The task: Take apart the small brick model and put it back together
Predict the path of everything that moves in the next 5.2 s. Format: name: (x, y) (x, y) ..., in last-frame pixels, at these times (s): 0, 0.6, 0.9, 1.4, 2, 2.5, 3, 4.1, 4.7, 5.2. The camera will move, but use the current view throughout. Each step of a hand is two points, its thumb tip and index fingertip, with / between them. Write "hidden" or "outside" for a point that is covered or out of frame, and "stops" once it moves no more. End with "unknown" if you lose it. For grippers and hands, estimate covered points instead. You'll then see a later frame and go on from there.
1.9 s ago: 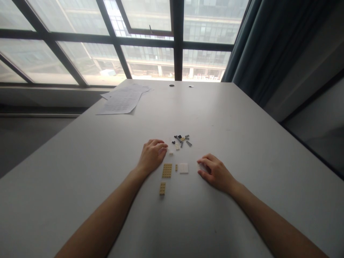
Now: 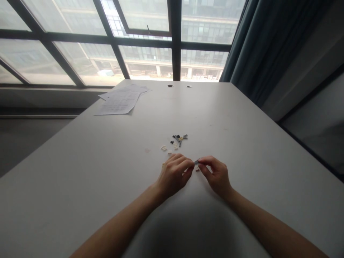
gray wedge plate: (196, 163) (196, 166) (199, 168) (195, 166) (195, 167) (196, 167) hidden (194, 174) stops
left hand: (193, 166)/(194, 170) (193, 167)/(196, 171) (198, 173)/(200, 176) (195, 167)/(196, 166) (194, 170)/(202, 163) (195, 168)/(194, 167) (195, 167)/(197, 168) (193, 172)/(191, 175) (191, 171)/(190, 172) (193, 176)/(194, 169)
right hand: (201, 165)/(199, 164) (199, 167)/(199, 169) (199, 166)/(199, 166) (197, 169)/(195, 168) (197, 169)/(196, 171) (198, 167)/(199, 168) (197, 169)/(197, 171) (199, 168)/(196, 164) (199, 171)/(197, 166) (198, 174)/(198, 169)

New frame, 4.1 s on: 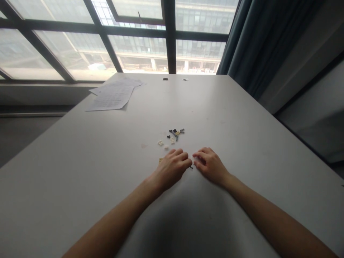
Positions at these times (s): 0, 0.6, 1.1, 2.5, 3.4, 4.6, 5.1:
gray wedge plate: (191, 167) (190, 166) (192, 165) (191, 165) (185, 184) (181, 161) (181, 161)
white square plate: hidden hidden hidden (180, 161) (193, 156) hidden hidden
left hand: (190, 166)/(189, 169) (188, 164)/(187, 166) (190, 169)/(191, 163) (180, 166)/(179, 159) (194, 157)/(195, 155) (172, 165)/(174, 159) (170, 162)/(171, 159)
right hand: (196, 161)/(193, 158) (196, 164)/(194, 160) (195, 167)/(195, 163) (193, 169)/(192, 162) (187, 189)/(186, 182) (182, 166)/(182, 159) (183, 165)/(182, 158)

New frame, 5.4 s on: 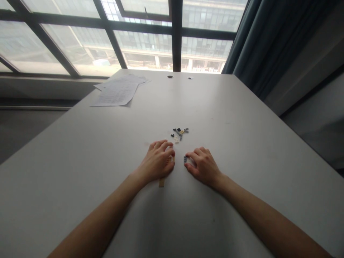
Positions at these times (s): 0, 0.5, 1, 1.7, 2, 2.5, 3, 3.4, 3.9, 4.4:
small tan plate: (182, 132) (182, 132) (182, 132) (182, 132) (182, 132) (182, 132) (183, 131) (183, 131) (187, 163) (187, 163)
left hand: (173, 161)/(174, 158) (173, 159)/(172, 152) (157, 147)/(161, 141) (159, 148)/(162, 140) (159, 148)/(162, 142) (160, 147)/(162, 139) (184, 132)/(182, 132) (184, 130)/(183, 131) (185, 162)/(187, 162) (186, 164)/(185, 161)
right hand: (186, 164)/(186, 157) (189, 161)/(189, 153) (199, 160)/(197, 154) (200, 156)/(198, 153) (200, 155)/(199, 152) (200, 155)/(199, 152) (198, 154)/(198, 151) (199, 154)/(198, 151) (189, 166)/(189, 165) (189, 166)/(191, 169)

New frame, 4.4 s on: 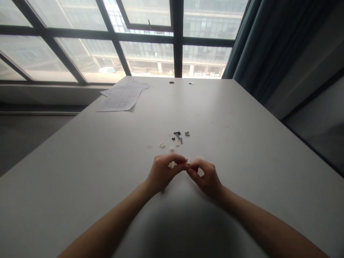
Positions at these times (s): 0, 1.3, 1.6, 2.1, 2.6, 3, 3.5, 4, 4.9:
small tan plate: (188, 166) (184, 160) (179, 162) stops
left hand: (187, 166)/(186, 164) (176, 166)/(177, 159) (174, 165)/(176, 160) (173, 165)/(176, 160) (174, 165)/(177, 161) (174, 165)/(176, 161) (164, 153)/(167, 147) (161, 150)/(163, 145) (162, 149)/(163, 146)
right hand: (190, 169)/(191, 171) (186, 164)/(185, 158) (180, 163)/(180, 159) (180, 164)/(180, 161) (179, 165)/(179, 161) (179, 165)/(179, 161) (198, 144)/(195, 141) (198, 159)/(197, 154) (187, 166)/(187, 159)

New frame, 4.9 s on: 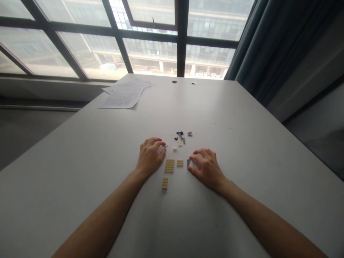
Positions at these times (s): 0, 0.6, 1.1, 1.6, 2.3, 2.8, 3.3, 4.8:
cream corner piece: (166, 145) (166, 145) (166, 145) (166, 145) (166, 145) (166, 145) (163, 146) (195, 171)
left hand: (164, 149)/(165, 146) (164, 149)/(166, 146) (163, 149)/(165, 146) (163, 148)/(164, 145) (163, 148)/(165, 145) (163, 148)/(165, 143) (162, 146)/(163, 146) (195, 170)/(188, 176)
right hand: (190, 167)/(189, 159) (194, 166)/(193, 159) (195, 165)/(195, 156) (205, 163)/(201, 158) (206, 163)/(202, 158) (204, 164)/(202, 158) (203, 162)/(202, 156) (194, 177)/(197, 175)

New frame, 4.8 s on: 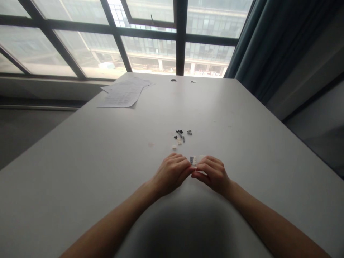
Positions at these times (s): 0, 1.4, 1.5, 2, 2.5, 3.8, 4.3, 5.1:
cream corner piece: (194, 168) (211, 172) (211, 173) (209, 172) (209, 174) (209, 174) hidden hidden
long gray piece: (180, 135) (180, 135) (180, 135) (180, 135) (180, 135) (187, 179) (191, 178) (187, 175)
left hand: (194, 168)/(187, 174) (187, 160)/(181, 168) (187, 160)/(181, 168) (182, 155)/(176, 162) (176, 143)/(174, 136) (188, 183)/(189, 174) (191, 183)/(191, 172) (182, 177)/(188, 173)
right hand: (193, 174)/(196, 173) (213, 179)/(215, 174) (213, 179)/(215, 173) (210, 176)/(211, 172) (210, 152)/(212, 154) (203, 159)/(202, 160) (196, 176)/(189, 174) (195, 176)/(187, 172)

